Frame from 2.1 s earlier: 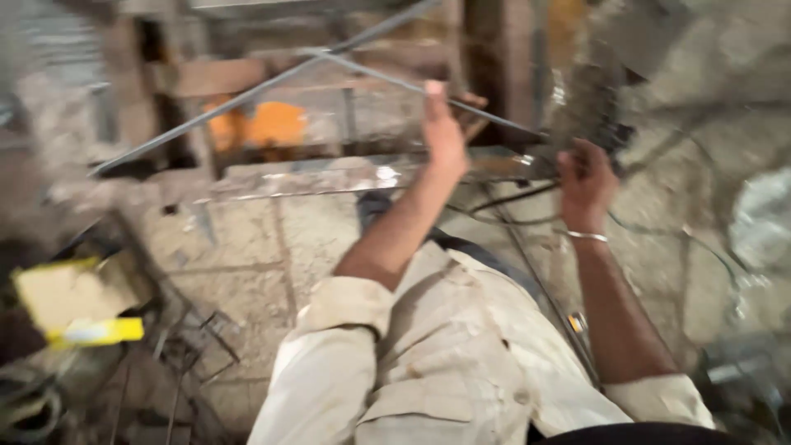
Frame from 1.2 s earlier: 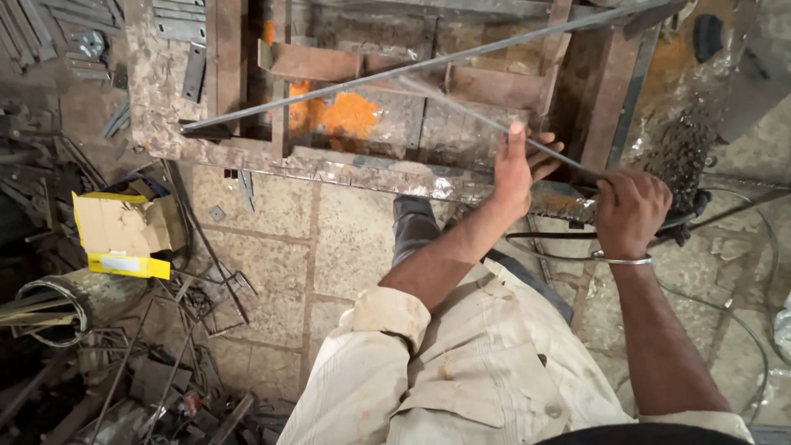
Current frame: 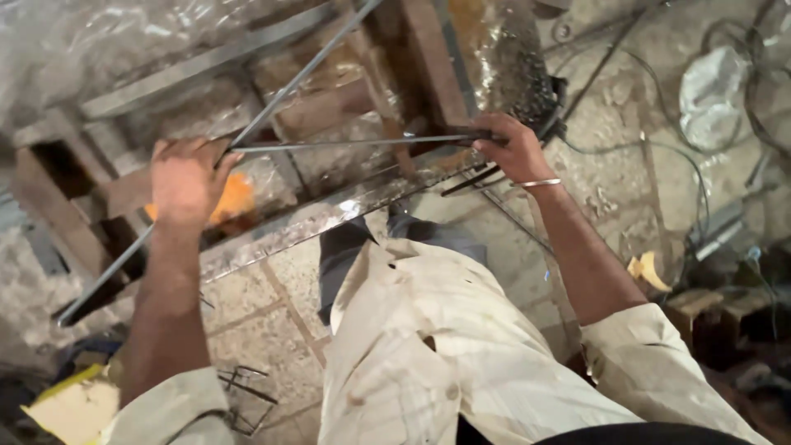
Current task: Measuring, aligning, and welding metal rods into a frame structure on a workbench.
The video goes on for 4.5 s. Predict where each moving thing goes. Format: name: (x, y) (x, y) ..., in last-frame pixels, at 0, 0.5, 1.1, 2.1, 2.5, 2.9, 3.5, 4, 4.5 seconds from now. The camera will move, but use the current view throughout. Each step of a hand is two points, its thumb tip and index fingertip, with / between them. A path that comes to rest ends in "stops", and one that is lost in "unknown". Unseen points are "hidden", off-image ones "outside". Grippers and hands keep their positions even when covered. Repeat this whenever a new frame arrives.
short steel rod: (365, 142) (385, 142) (384, 141) (404, 139) (398, 137) (393, 135) (369, 141) (345, 139) (345, 136)
long steel rod: (253, 126) (294, 112) (241, 153) (302, 121) (302, 126) (265, 136) (190, 171) stops
left hand: (242, 159)/(225, 147) (259, 158)/(243, 147) (247, 169)/(231, 157) (279, 163)/(265, 139) (281, 159)/(269, 148) (276, 163)/(254, 163) (269, 171)/(254, 165) (266, 144)/(267, 145) (245, 145)/(251, 150)
right hand: (481, 142)/(484, 119) (507, 144)/(509, 128) (487, 128)/(491, 123) (511, 122)/(511, 119) (513, 121)/(512, 117) (477, 137)/(493, 116) (478, 138)/(485, 141) (460, 129)/(470, 130) (444, 155)/(447, 128)

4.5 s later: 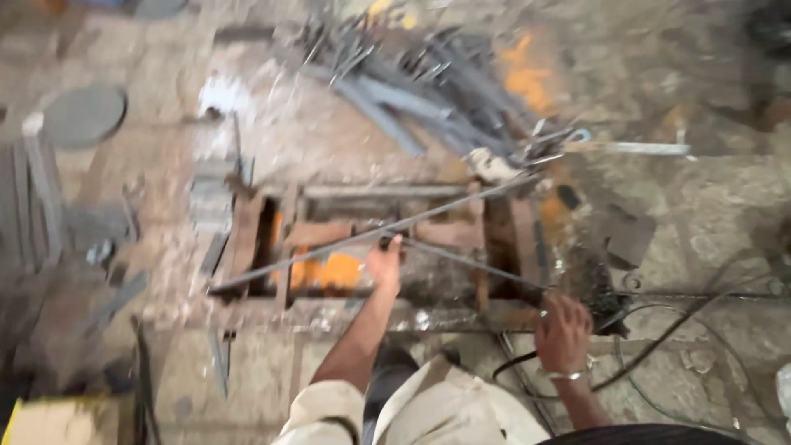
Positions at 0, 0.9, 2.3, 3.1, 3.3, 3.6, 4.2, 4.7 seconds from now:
short steel rod: (473, 262) (483, 252) (465, 239) (463, 236) (463, 236) (463, 236) (463, 236) (482, 246)
left hand: (399, 237)/(398, 242) (420, 258)/(423, 267) (459, 246)/(451, 235) (408, 304)/(404, 300) (407, 258)/(402, 254) (401, 222)/(402, 222) (417, 217)/(420, 219) (435, 221)/(436, 233)
right hand: (539, 312)/(550, 293) (538, 292)/(552, 274) (517, 322)/(549, 309) (491, 298)/(509, 281) (495, 310)/(517, 284) (508, 323)/(522, 303) (513, 314)/(529, 300) (532, 322)/(546, 314)

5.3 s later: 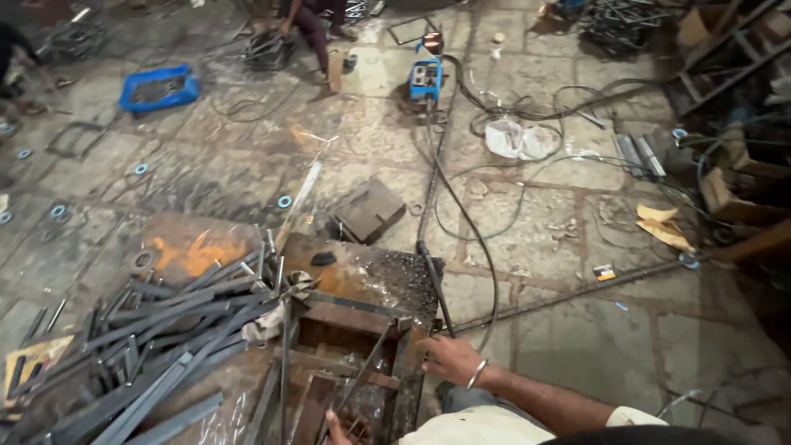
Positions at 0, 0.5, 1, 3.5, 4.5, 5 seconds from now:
short steel rod: (358, 381) (356, 395) (357, 420) (324, 442) outside outside
left hand: (340, 393)/(358, 395) (332, 414)/(351, 413) (323, 416)/(342, 413) outside outside outside
right hand: (425, 368)/(420, 348) (432, 353)/(426, 332) (406, 308)/(404, 296) (379, 387)/(360, 374) (388, 343)/(379, 335) (391, 331)/(383, 325)

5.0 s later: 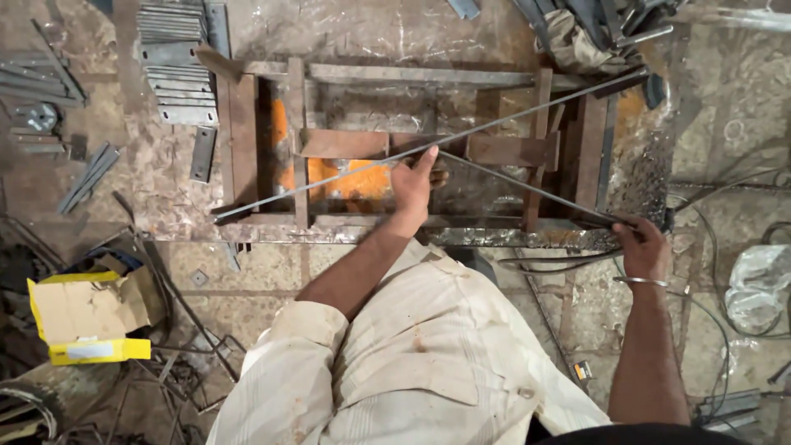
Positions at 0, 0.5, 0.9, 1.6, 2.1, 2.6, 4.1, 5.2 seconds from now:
short steel rod: (531, 188) (538, 182) (553, 185) (567, 186) (567, 186) (537, 177) (589, 162) (592, 161)
long steel rod: (433, 145) (433, 145) (433, 145) (449, 144) (449, 144) (437, 137) (427, 113) (452, 114)
left hand: (435, 148)/(433, 151) (435, 148)/(438, 156) (433, 148)/(435, 157) (449, 156)/(443, 145) (447, 157)/(438, 147) (431, 152)/(420, 142) (424, 131)/(410, 119) (462, 128)/(447, 119)
right hand: (615, 226)/(620, 215) (619, 228)/(627, 214) (619, 231)/(624, 220) (631, 229)/(636, 221) (628, 236)/(641, 220) (532, 206)/(542, 182) (605, 223)/(618, 209) (626, 194)/(645, 199)

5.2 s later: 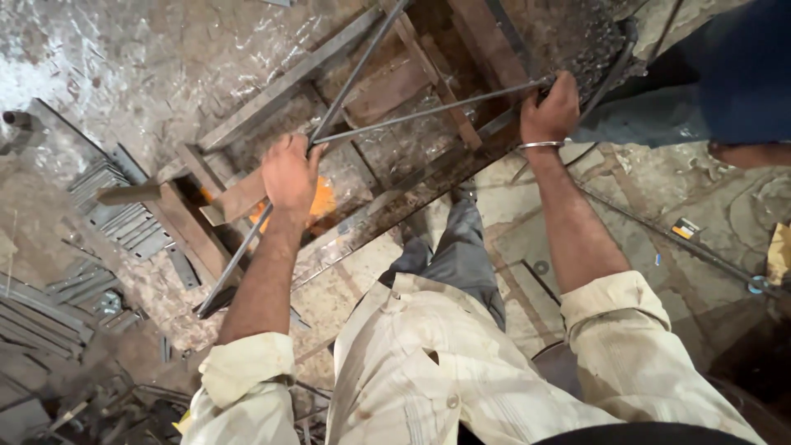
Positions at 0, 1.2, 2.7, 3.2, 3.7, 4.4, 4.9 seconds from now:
short steel rod: (430, 111) (433, 95) stops
long steel rod: (315, 136) (321, 127) (321, 108) (315, 113) (314, 113) (315, 122) (318, 122)
left hand: (324, 147)/(306, 149) (328, 140)/(309, 142) (321, 121)/(306, 118) (322, 125)/(307, 121) (326, 124)/(309, 125) (326, 133)/(308, 131) (331, 135)/(310, 132)
right hand: (531, 86)/(552, 79) (501, 245)/(516, 230) (468, 202)/(477, 187) (507, 235)/(517, 220) (483, 195)/(489, 184) (501, 238)/(500, 225) (488, 266)/(483, 251)

